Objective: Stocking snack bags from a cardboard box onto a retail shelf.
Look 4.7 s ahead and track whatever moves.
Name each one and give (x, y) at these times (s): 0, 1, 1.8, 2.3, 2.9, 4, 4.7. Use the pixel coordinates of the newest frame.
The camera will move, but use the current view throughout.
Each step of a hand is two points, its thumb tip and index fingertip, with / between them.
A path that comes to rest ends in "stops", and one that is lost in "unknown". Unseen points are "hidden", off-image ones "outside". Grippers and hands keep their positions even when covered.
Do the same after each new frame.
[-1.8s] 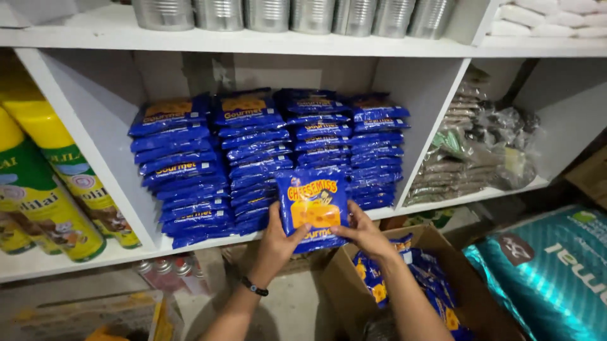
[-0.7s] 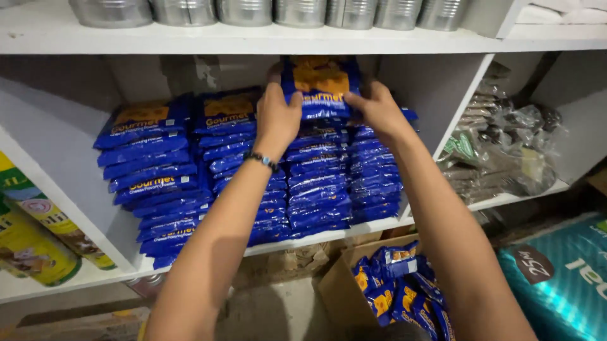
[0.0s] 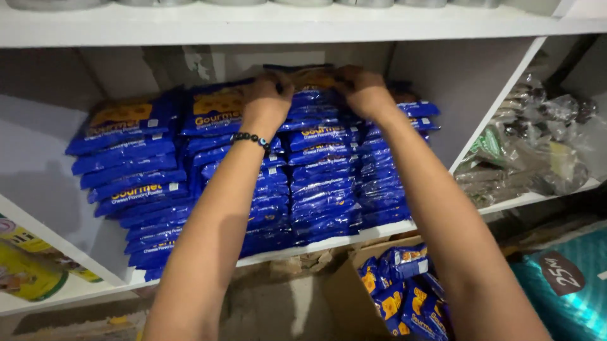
blue Cheesemiss cheese powder bag: hidden hidden hidden (426, 304) (415, 314) (442, 313) (418, 282)
left hand: (291, 81)/(284, 79) (303, 84)/(299, 94) (399, 289)/(398, 262) (432, 316)/(427, 295) (404, 308)/(401, 300) (434, 309)/(428, 295) (399, 262)/(394, 257)
right hand: (335, 84)/(335, 72) (314, 78)/(306, 76) (520, 291)/(529, 275) outside outside (445, 330)/(427, 318) (447, 273)/(438, 268)

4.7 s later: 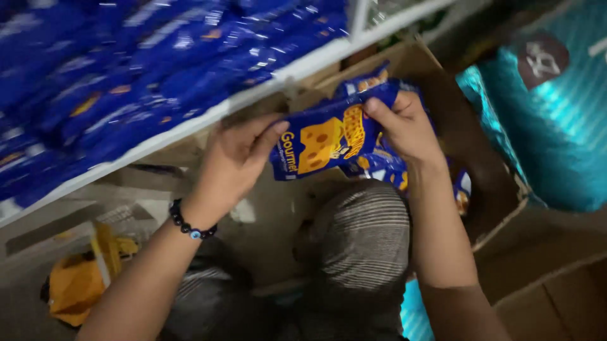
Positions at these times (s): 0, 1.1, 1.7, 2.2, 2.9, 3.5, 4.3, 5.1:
blue Cheesemiss cheese powder bag: (327, 137) (227, 81) (239, 118) (253, 148) (250, 143) (220, 153) (210, 162) (208, 73)
left hand: (284, 127)/(283, 118) (175, 106)/(184, 87) (189, 116)/(197, 103) (247, 138)/(249, 117) (238, 148)/(240, 132) (204, 130)/(204, 111) (199, 139)/(196, 128) (194, 119)/(169, 74)
right hand: (369, 111)/(360, 107) (275, 95)/(268, 59) (267, 76)/(267, 52) (247, 107)/(244, 103) (255, 124)/(254, 111) (231, 104)/(230, 99) (225, 135)/(229, 126) (239, 58)/(228, 48)

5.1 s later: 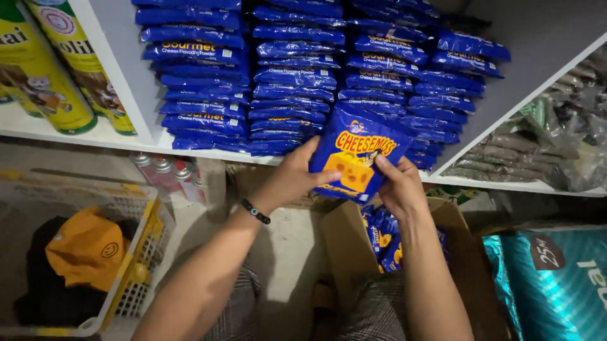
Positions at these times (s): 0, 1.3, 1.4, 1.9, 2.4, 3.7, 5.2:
blue Cheesemiss cheese powder bag: (358, 156) (335, 210) (338, 208) (363, 138) (375, 132) (553, 5) (539, 2)
left hand: (339, 177)/(339, 144) (344, 203)/(334, 191) (344, 202)/(332, 192) (343, 141)/(347, 137) (366, 175)/(368, 148) (511, 10)/outside (519, 17)/(509, 10)
right hand: (379, 159)/(374, 150) (362, 190)/(361, 182) (373, 187)/(372, 180) (375, 189)/(371, 154) (403, 167)/(406, 141) (580, 45)/outside (569, 32)/(568, 31)

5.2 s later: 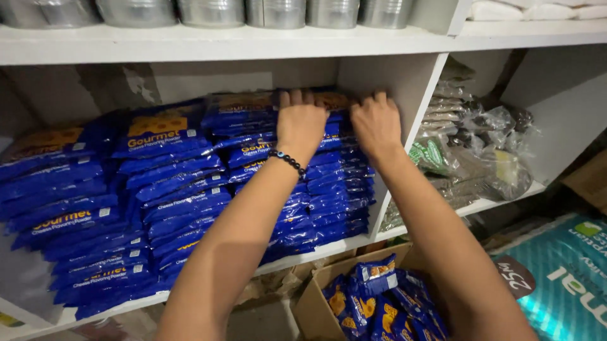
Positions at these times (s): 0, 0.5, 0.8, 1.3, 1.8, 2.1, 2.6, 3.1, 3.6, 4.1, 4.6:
blue Cheesemiss cheese powder bag: (327, 102) (317, 97) (314, 96) (318, 99) hidden hidden hidden hidden hidden hidden hidden
left hand: (320, 116)/(313, 112) (330, 115)/(315, 95) (329, 116)/(314, 99) (326, 122)/(313, 100) (386, 315)/(393, 300) outside/(385, 336) outside outside outside outside outside
right hand: (360, 113)/(361, 112) (361, 116)/(360, 113) (361, 119)/(359, 114) (362, 138)/(361, 113) (458, 291)/(458, 285) outside outside outside outside outside outside

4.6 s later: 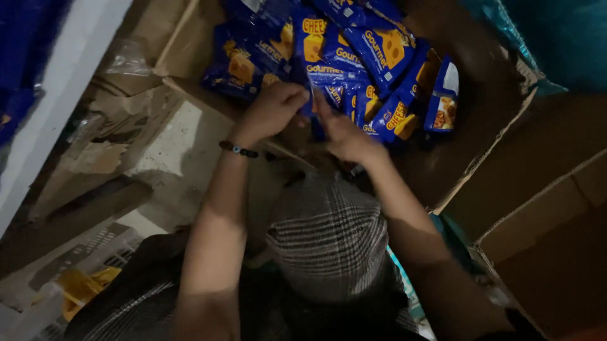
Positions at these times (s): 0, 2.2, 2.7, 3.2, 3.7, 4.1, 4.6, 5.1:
blue Cheesemiss cheese powder bag: (317, 116) (62, 219) outside (5, 259) outside outside outside outside
right hand: (325, 142)/(318, 89) (207, 104)/(211, 86) outside outside (45, 245)/outside (58, 228)/outside (26, 211)/outside outside

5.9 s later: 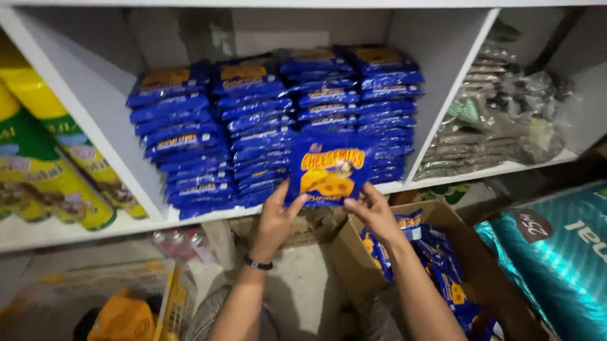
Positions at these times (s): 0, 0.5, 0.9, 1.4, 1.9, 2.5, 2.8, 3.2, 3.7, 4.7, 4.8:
blue Cheesemiss cheese powder bag: (330, 170) (309, 149) (259, 40) (241, 45) (234, 35) (234, 47) (242, 41) (239, 39) (237, 43) hidden hidden
left hand: (306, 197)/(303, 177) (282, 162)/(275, 134) (226, 49)/(232, 43) (211, 48)/(203, 35) (212, 52)/(211, 42) (225, 63)/(221, 55) (226, 58)/(226, 50) (223, 57)/(223, 48) (229, 59)/(227, 59) (350, 195)/(368, 180) (367, 225)/(388, 210)
right hand: (349, 200)/(351, 188) (345, 150)/(340, 129) (300, 47)/(299, 23) (263, 54)/(276, 35) (266, 44)/(256, 34) (259, 66)/(259, 57) (275, 62)/(267, 53) (275, 58)/(267, 45) (272, 65)/(266, 53) (394, 185)/(393, 173) (424, 216)/(423, 209)

